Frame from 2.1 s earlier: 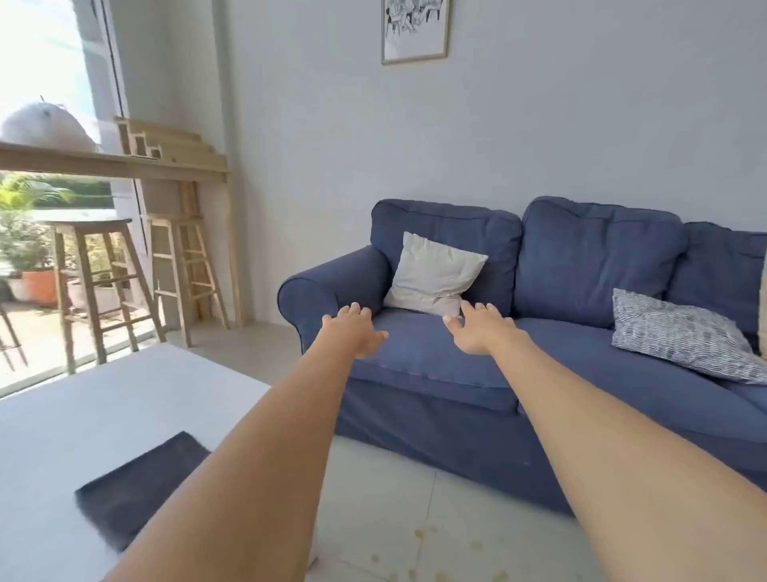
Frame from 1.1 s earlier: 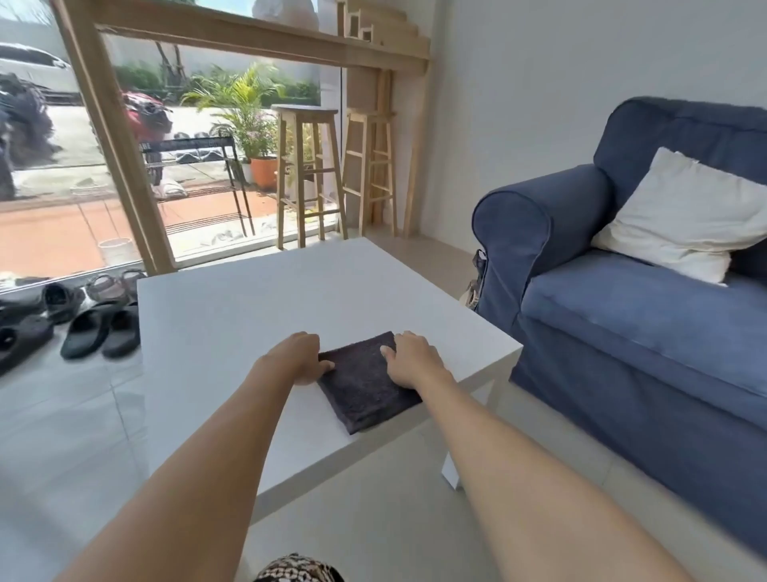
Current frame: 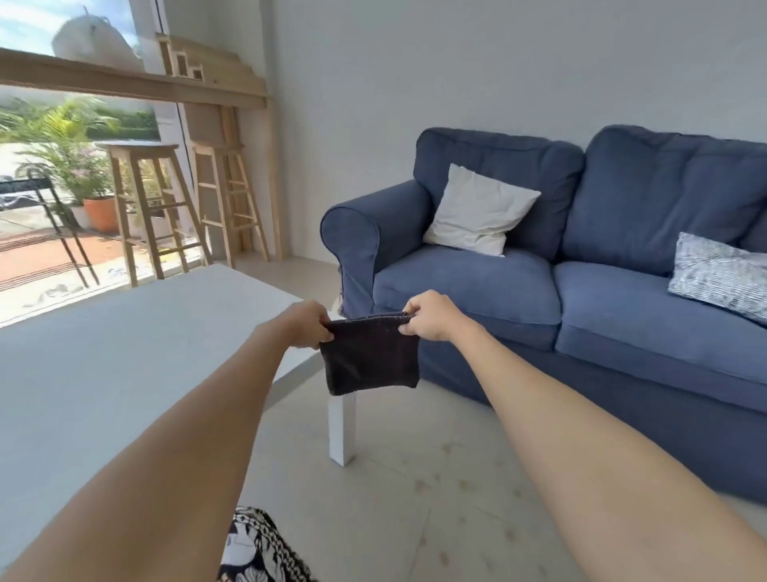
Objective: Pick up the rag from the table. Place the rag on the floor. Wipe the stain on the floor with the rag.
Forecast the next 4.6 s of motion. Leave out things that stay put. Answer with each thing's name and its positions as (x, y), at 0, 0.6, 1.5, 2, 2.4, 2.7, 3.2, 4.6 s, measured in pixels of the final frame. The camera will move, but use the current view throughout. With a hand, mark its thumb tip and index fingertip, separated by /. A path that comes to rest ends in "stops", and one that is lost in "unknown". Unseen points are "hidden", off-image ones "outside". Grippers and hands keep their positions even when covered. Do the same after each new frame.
dark gray rag: (370, 354) (510, 397) (495, 443) (487, 444) (491, 443) (486, 432) (426, 426) (402, 447)
left hand: (327, 334)/(326, 335) (467, 379)/(468, 379) (475, 422)/(473, 420) (468, 423)/(463, 418) (416, 418)/(416, 405) (391, 418)/(389, 405) (390, 418)/(387, 404) (376, 446)/(373, 430)
right hand: (401, 330)/(401, 324) (533, 388)/(534, 383) (513, 438)/(514, 436) (496, 437)/(504, 432) (476, 435)/(501, 428) (481, 425)/(502, 425) (411, 425)/(420, 411) (388, 449)/(390, 430)

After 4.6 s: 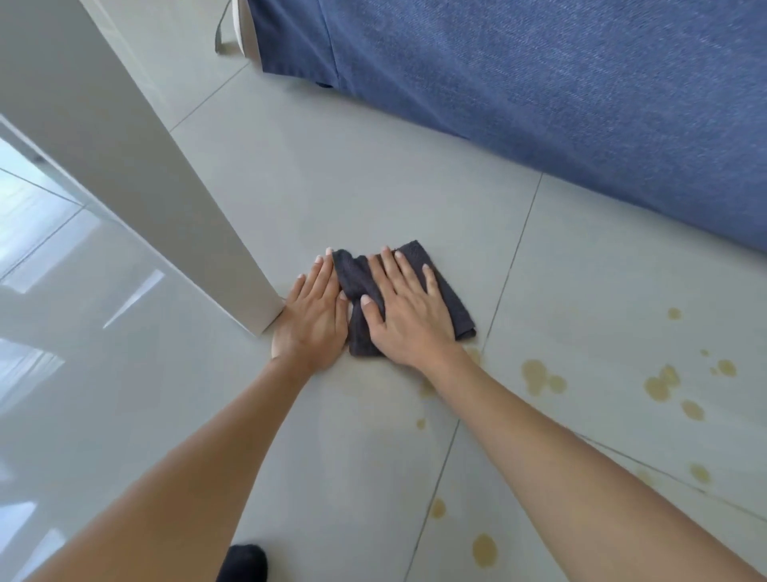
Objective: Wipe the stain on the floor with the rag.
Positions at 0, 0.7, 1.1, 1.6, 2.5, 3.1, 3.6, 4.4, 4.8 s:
dark gray rag: (400, 298) (464, 341) (417, 441) (528, 463) outside outside outside outside outside
left hand: (340, 291)/(336, 254) (320, 349)/(320, 305) (322, 349)/(320, 306) (370, 413)/(358, 361) (450, 473)/(447, 417) (451, 474)/(449, 419) (487, 493)/(484, 431) (510, 503)/(486, 433) (512, 502)/(487, 433)
right hand: (368, 297)/(376, 254) (438, 317)/(484, 295) (382, 440)/(400, 383) (507, 436)/(551, 407) outside outside/(652, 547) outside outside outside

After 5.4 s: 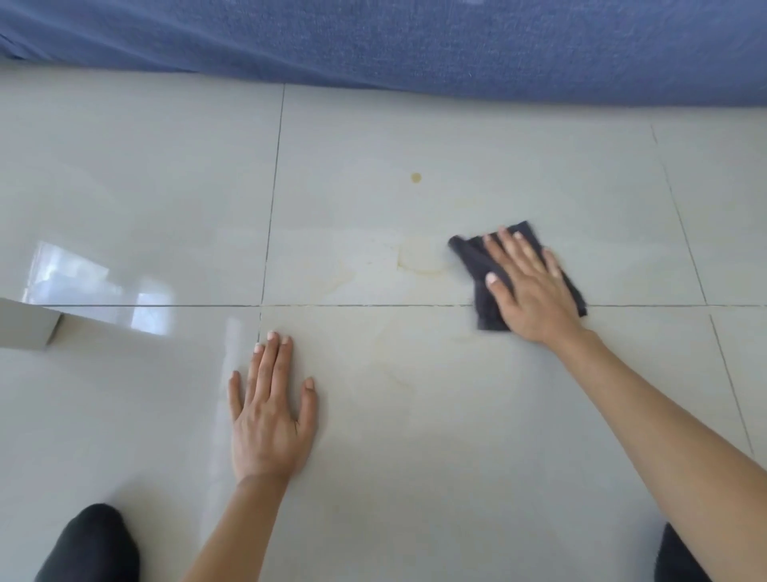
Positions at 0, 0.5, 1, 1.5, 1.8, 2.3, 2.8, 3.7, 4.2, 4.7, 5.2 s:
dark gray rag: (515, 277) (423, 202) (464, 248) (591, 230) (567, 202) (420, 145) (221, 161) (383, 211) (539, 205) (637, 252) (446, 247)
left hand: (306, 380)/(282, 338) (306, 381)/(283, 339) (294, 377)/(279, 339) (237, 331)/(217, 292) (237, 331)/(226, 290) (234, 333)/(222, 291) (234, 332)/(221, 290) (319, 363)/(305, 318) (324, 366)/(307, 320) (282, 418)/(262, 367) (262, 420)/(235, 371)
right hand: (493, 275)/(491, 238) (399, 186)/(426, 162) (442, 242)/(447, 209) (572, 216)/(597, 198) (549, 186)/(577, 170) (397, 130)/(420, 108) (187, 155)/(199, 126) (357, 206)/(364, 174) (515, 196)/(527, 167) (614, 235)/(648, 220) (418, 235)/(447, 205)

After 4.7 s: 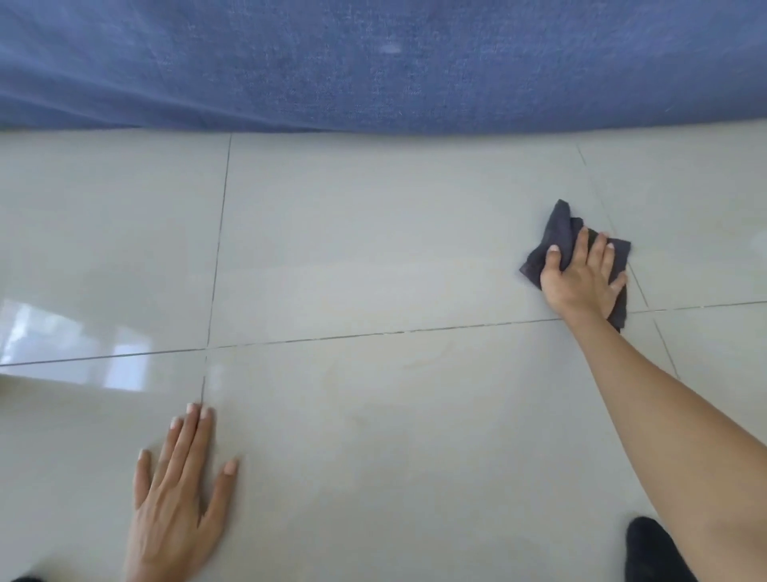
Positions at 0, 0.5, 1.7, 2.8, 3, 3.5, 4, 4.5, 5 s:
dark gray rag: (579, 264) (395, 273) (175, 314) (617, 305) (619, 325) (470, 352) (296, 321) (124, 351) (228, 383)
left hand: (228, 463)/(209, 409) (207, 466)/(180, 416) (213, 467)/(189, 419) (303, 472)/(276, 416) (301, 477)/(273, 419) (203, 553)/(177, 488) (207, 549)/(179, 486) (209, 553)/(192, 491) (209, 551)/(183, 490)
right hand: (555, 249)/(586, 233) (366, 263)/(394, 233) (142, 324)/(143, 286) (597, 295)/(608, 268) (600, 313)/(620, 289) (441, 340)/(468, 307) (265, 316)/(289, 279) (80, 368)/(93, 321) (196, 393)/(201, 347)

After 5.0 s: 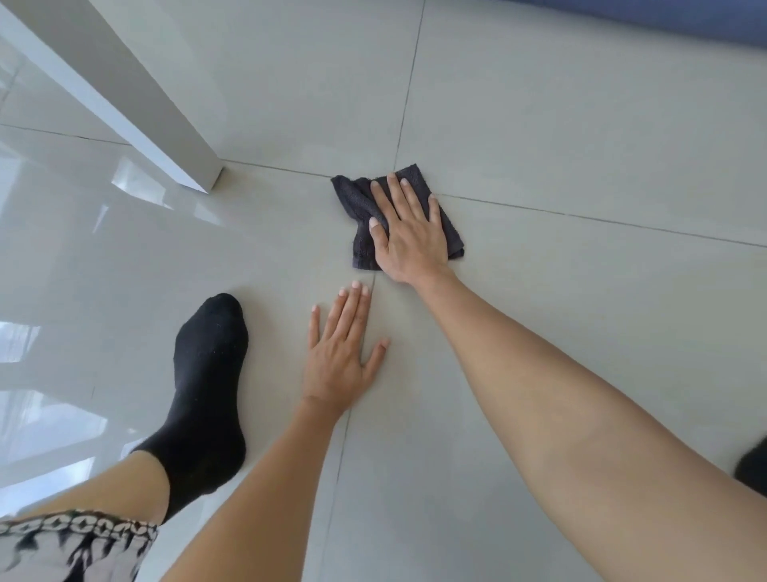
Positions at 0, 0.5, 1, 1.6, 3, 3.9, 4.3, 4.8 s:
dark gray rag: (399, 221) (602, 240) (745, 270) (726, 309) (405, 254) (728, 330) (684, 369) (473, 304)
left hand: (380, 336)/(359, 292) (427, 349)/(407, 300) (430, 348)/(406, 300) (427, 347)/(403, 299) (383, 360)/(367, 317) (423, 363)/(394, 316) (393, 380)/(371, 330) (362, 390)/(347, 342)
right hand: (377, 220)/(381, 186) (583, 234)/(592, 201) (731, 257)/(748, 230) (703, 293)/(734, 271) (385, 260)/(387, 221) (713, 321)/(727, 288) (662, 349)/(697, 330) (448, 297)/(472, 262)

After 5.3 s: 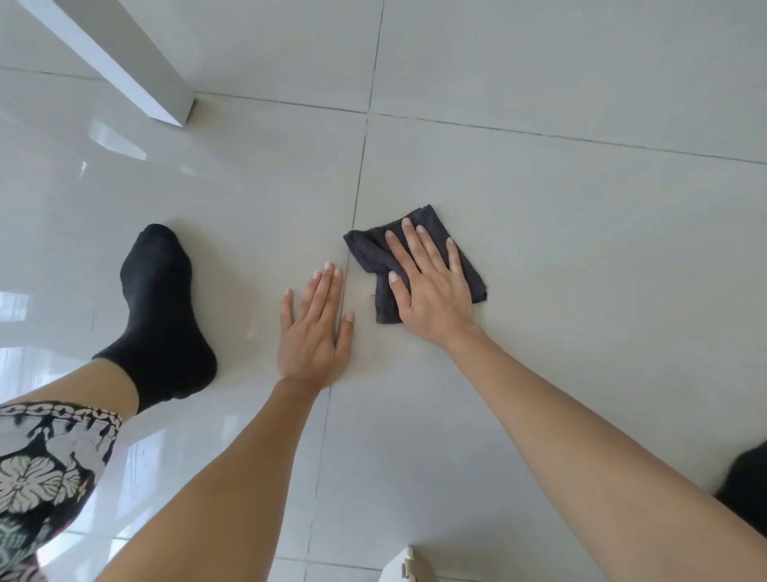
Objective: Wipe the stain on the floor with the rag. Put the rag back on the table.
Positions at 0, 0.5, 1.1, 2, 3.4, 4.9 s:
dark gray rag: (416, 266) (622, 291) (545, 352) (413, 327) (401, 265) hidden
left hand: (344, 314)/(333, 271) (348, 312)/(334, 269) (346, 314)/(331, 270) (339, 313)/(331, 269) (337, 288)/(314, 284) unknown
right hand: (398, 275)/(397, 236) (603, 289)/(613, 255) (524, 342)/(555, 314) (376, 338)/(409, 288) (488, 242)/(474, 233) unknown

